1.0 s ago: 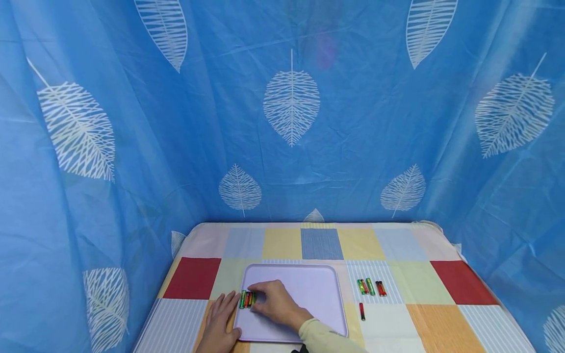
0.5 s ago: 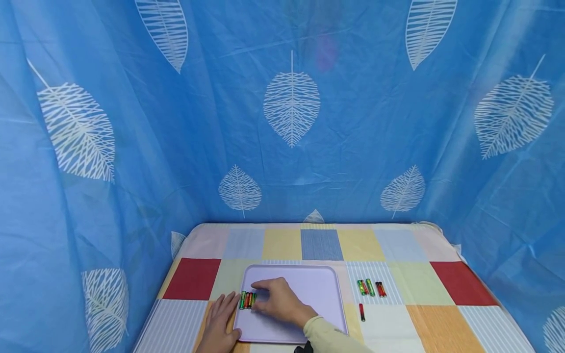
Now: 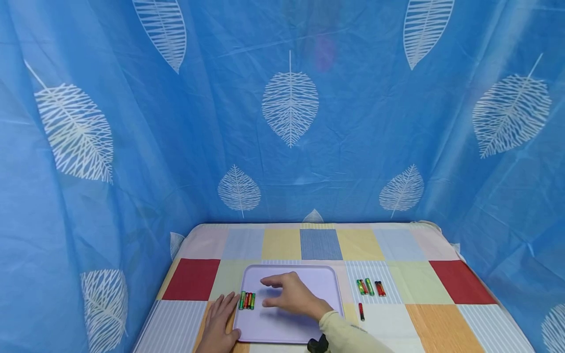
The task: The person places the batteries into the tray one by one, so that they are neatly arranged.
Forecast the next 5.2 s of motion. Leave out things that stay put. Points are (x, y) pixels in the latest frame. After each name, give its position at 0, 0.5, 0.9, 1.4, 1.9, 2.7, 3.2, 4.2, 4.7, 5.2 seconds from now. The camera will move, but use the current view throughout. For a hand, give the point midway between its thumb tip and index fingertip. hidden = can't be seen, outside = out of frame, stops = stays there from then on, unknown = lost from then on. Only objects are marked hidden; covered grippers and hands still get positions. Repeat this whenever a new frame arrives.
red and black battery: (361, 311) (361, 311) (361, 311) (361, 311) (361, 311) (361, 310) (360, 304) (318, 291) (293, 293) (269, 296)
right hand: (262, 294) (282, 293) (303, 294) (331, 296) (355, 305) (360, 312) (358, 308) (318, 293) (292, 294) (269, 297)

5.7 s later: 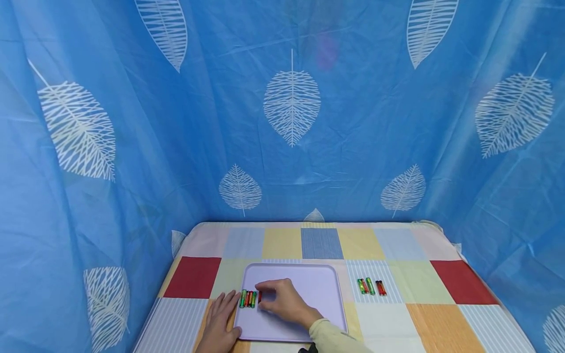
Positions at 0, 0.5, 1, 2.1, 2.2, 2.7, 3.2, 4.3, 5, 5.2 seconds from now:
red and black battery: (383, 287) (383, 287) (383, 287) (383, 287) (383, 287) (383, 287) (383, 287) (383, 287) (360, 288) (344, 290)
right hand: (258, 298) (255, 300) (256, 297) (318, 287) (325, 285) (354, 282) (374, 285) (383, 288) (360, 288) (345, 290)

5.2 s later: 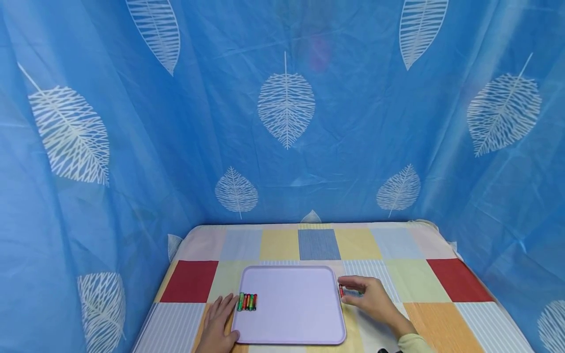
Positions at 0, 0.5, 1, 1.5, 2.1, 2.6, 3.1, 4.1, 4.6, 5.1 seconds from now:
red and black battery: (341, 290) (306, 293) (283, 291) (265, 296) (258, 300) stops
right hand: (342, 290) (306, 294) (282, 293) (265, 298) (256, 302) (258, 301) (276, 293) (332, 284) (360, 284) (373, 286)

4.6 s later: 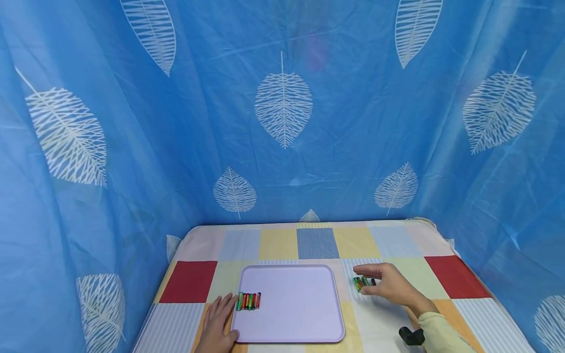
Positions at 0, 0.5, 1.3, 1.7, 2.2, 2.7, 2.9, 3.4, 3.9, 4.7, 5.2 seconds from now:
red and black battery: (373, 282) (373, 282) (371, 283) (345, 288) (310, 288) (282, 290) (274, 293) (263, 299) stops
right hand: (358, 282) (372, 285) (369, 285) (345, 287) (310, 289) (281, 291) (273, 295) (261, 301) (257, 303) (258, 303) (279, 294)

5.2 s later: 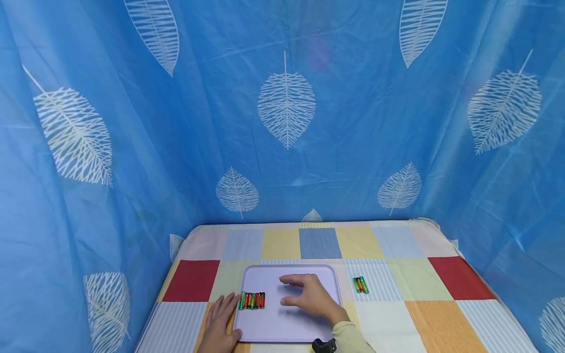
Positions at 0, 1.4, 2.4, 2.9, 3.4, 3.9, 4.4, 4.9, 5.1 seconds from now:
green battery: (364, 284) (364, 284) (365, 284) (353, 283) (324, 286) (300, 287) (277, 292) (269, 298) (268, 299)
right hand: (282, 293) (363, 283) (365, 284) (353, 283) (324, 287) (300, 288) (278, 294) (267, 301) (266, 302)

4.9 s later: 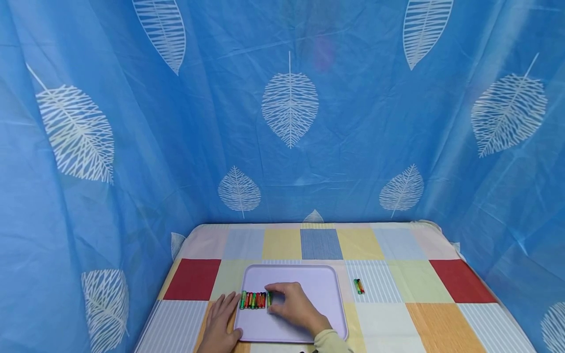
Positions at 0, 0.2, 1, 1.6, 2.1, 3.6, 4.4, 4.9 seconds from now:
orange-red battery: (361, 286) (361, 286) (361, 286) (361, 286) hidden (362, 285) (362, 285) (346, 284)
right hand: (267, 301) (266, 302) (275, 294) (297, 287) (324, 283) (359, 286) (360, 286) (345, 284)

